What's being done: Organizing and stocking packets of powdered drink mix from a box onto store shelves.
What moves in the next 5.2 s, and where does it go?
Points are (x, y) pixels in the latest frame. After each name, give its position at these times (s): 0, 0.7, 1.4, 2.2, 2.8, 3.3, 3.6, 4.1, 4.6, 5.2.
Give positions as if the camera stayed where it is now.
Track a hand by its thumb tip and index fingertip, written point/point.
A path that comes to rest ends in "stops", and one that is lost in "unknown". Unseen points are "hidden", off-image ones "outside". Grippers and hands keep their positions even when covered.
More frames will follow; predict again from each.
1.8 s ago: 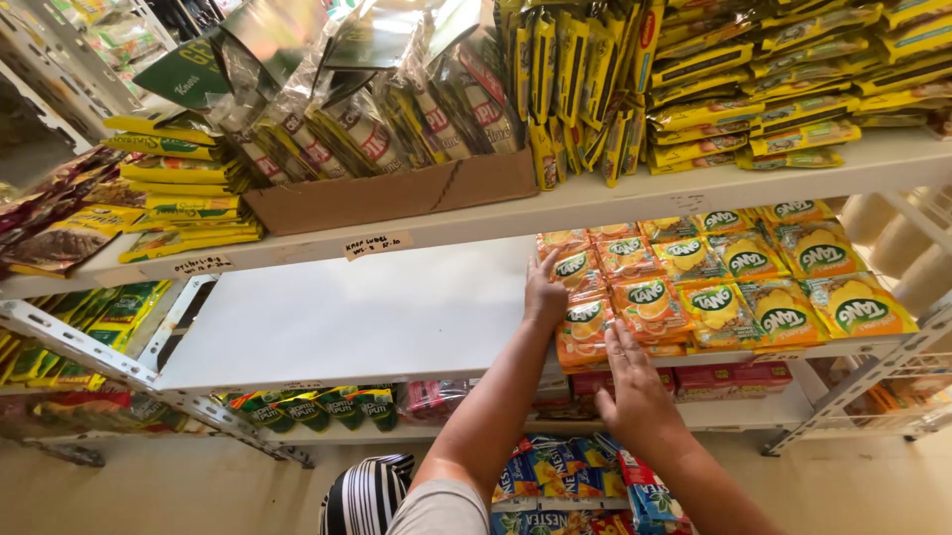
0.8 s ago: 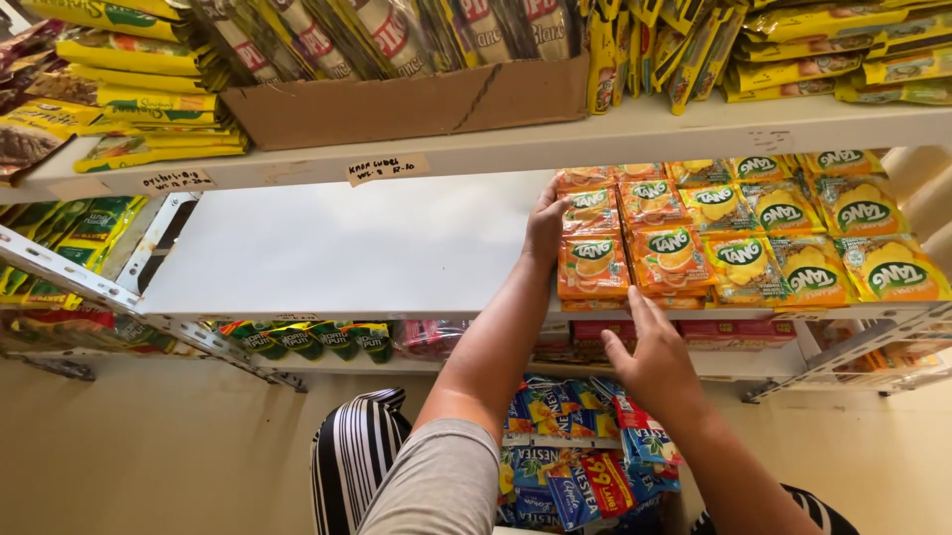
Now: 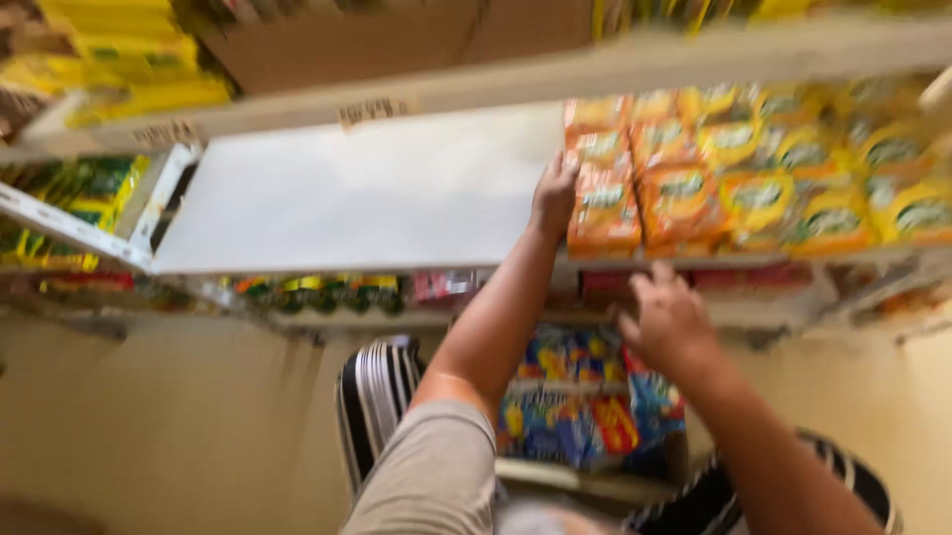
Nestea Apple promo pack: (654, 395) (654, 395) (650, 384) (588, 361) (542, 362) (526, 354) (501, 328) (532, 390) (500, 378) (507, 380)
left hand: (576, 165)/(578, 150) (539, 330)/(533, 322) (557, 375)/(552, 351) (558, 305)/(559, 308) (525, 300)/(518, 297) (522, 296)/(507, 300) (472, 265)/(465, 274) (511, 289)/(519, 310) (473, 284)/(510, 319) (487, 285)/(521, 323)
right hand: (614, 313)/(636, 283) (615, 360)/(611, 318) (626, 372)/(632, 338) (601, 378)/(586, 335) (562, 356)/(560, 335) (562, 361)/(555, 350) (579, 364)/(579, 354) (552, 383)/(539, 363) (490, 431)/(491, 380) (498, 418)/(503, 391)

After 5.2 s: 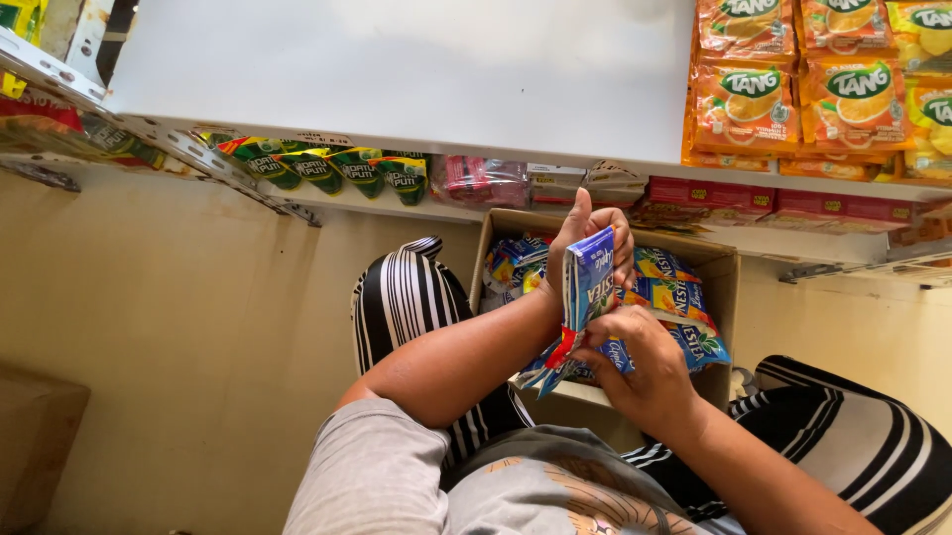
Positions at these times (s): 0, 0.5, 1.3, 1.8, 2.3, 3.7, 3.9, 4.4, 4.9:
Nestea Apple promo pack: (580, 309) (579, 303) (687, 254) (683, 254) (683, 254) (679, 250) (678, 249) (680, 249) (689, 261)
left hand: (576, 190)/(611, 246) (570, 183)/(604, 242) (665, 232)/(676, 212) (663, 237)/(669, 208) (656, 224)/(671, 212) (650, 220)/(667, 209) (650, 219)/(667, 208) (651, 219)/(667, 208) (677, 257)/(702, 254)
right hand: (578, 355)/(597, 329) (595, 346)/(638, 272) (731, 271)/(714, 262) (732, 273)/(710, 262) (733, 273)/(713, 263) (745, 279)/(741, 263) (737, 281)/(734, 266) (723, 282)/(717, 265) (678, 279)/(689, 252)

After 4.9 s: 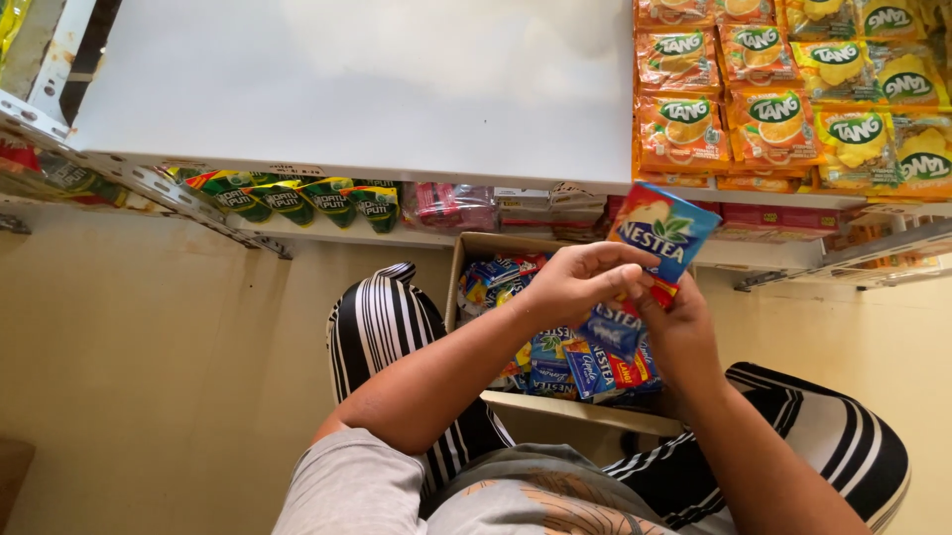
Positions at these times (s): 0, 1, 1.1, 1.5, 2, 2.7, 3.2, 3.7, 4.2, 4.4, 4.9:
Nestea Apple promo pack: (644, 270) (634, 300) (634, 300) (634, 318) (626, 324) (604, 295) (596, 278) (610, 200) (593, 188) (601, 184) (607, 170)
left hand: (632, 267)/(655, 264) (632, 263)/(640, 255) (633, 264)/(641, 256) (647, 279)/(646, 278) (623, 248)/(632, 248) (575, 205)/(593, 219) (554, 195)/(576, 210) (564, 178)/(570, 172) (568, 196)/(543, 150) (592, 215)/(562, 153) (590, 241)/(612, 195)
right hand: (636, 288)/(643, 262) (674, 276)/(639, 274) (676, 277)/(640, 273) (675, 278)/(648, 271) (675, 274)/(635, 276) (646, 288)/(623, 288) (616, 311)/(603, 288) (618, 276)/(614, 268) (625, 257)/(613, 240) (634, 258)/(621, 242) (637, 278)/(634, 232)

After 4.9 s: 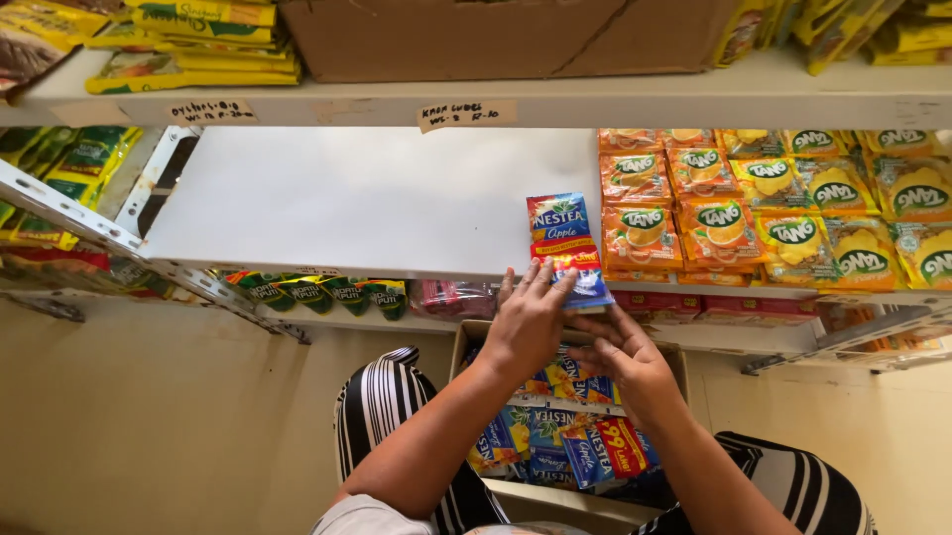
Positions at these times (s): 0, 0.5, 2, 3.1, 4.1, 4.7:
Nestea Apple promo pack: (565, 250) (570, 216) (556, 215) stops
Nestea Apple promo pack: (613, 450) (613, 450) (585, 389) (509, 217) (491, 200) (503, 207)
left hand: (558, 310)/(572, 271) (562, 270)/(575, 238) (585, 342)/(584, 325) (507, 201)/(503, 205) (505, 231)/(496, 205) (575, 328)/(577, 317)
right hand: (602, 342)/(599, 301) (586, 393)/(587, 344) (588, 432)/(584, 365) (564, 374)/(557, 333) (568, 406)/(567, 366) (595, 387)/(597, 356)

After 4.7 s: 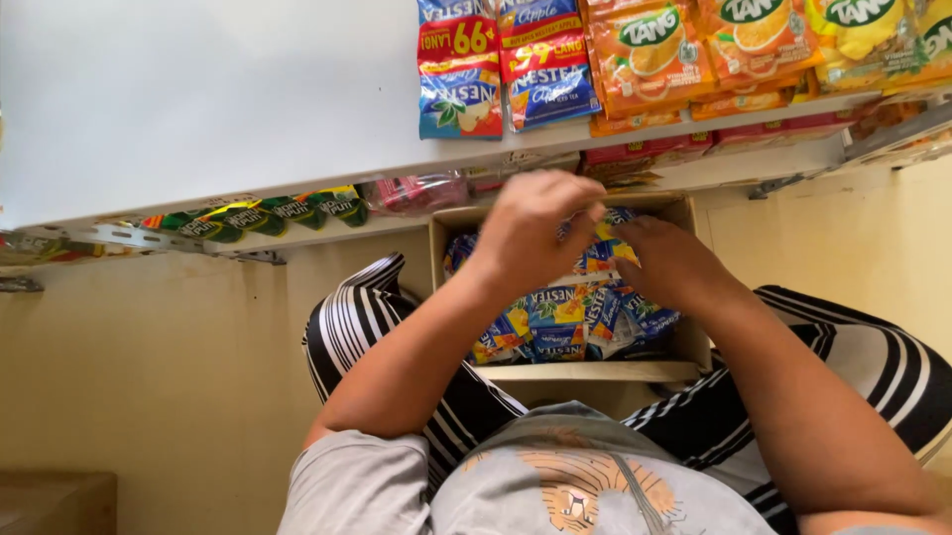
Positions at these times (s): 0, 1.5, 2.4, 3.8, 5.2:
Nestea Apple promo pack: hidden (630, 243) (652, 192) (458, 49) (389, 57)
left hand: (596, 209)/(596, 195) (637, 233)/(631, 202) (552, 146)/(567, 128) (424, 57)/(414, 14) (479, 112)/(434, 63)
right hand: (616, 264)/(614, 227) (647, 215)/(634, 197) (697, 215)/(689, 183) (607, 201)/(620, 131) (606, 238)/(604, 196)

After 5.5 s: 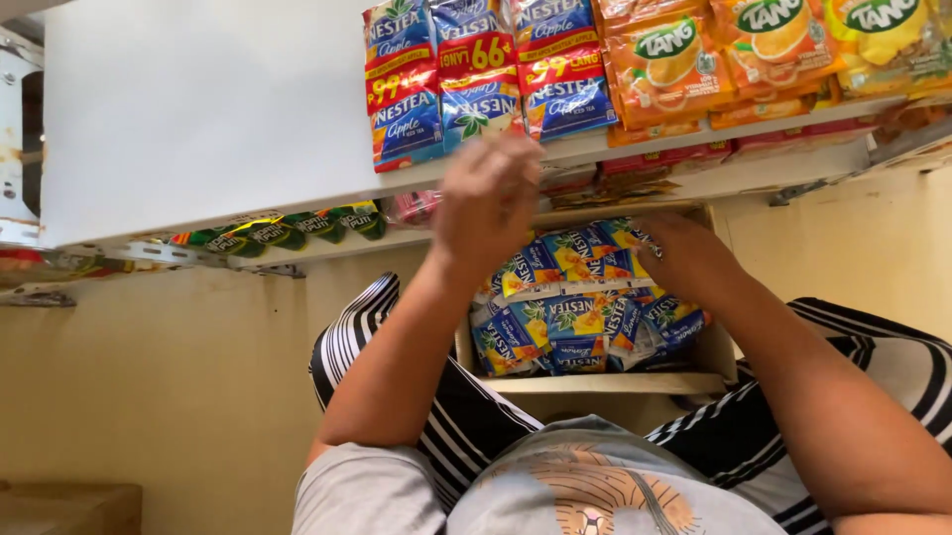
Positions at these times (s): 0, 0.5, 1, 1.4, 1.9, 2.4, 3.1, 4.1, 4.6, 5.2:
Nestea Lemon sachet strip: (573, 256) (607, 242) (658, 245) (689, 244) (691, 245) (679, 250) (721, 235) (821, 269) (912, 322) (856, 303)
left hand: (536, 171)/(535, 151) (565, 276)/(534, 253) (616, 240)/(621, 179) (627, 234)/(653, 156) (605, 214)/(614, 188) (610, 238)/(634, 211) (616, 239)/(629, 193) (563, 213)/(569, 198) (591, 274)/(603, 230) (614, 226)/(626, 206)
right hand: (636, 251)/(635, 219) (629, 295)/(623, 266) (675, 242)/(679, 177) (683, 228)/(668, 205) (759, 229)/(757, 209) (659, 245)/(650, 178) (756, 219)/(749, 193) outside outside outside

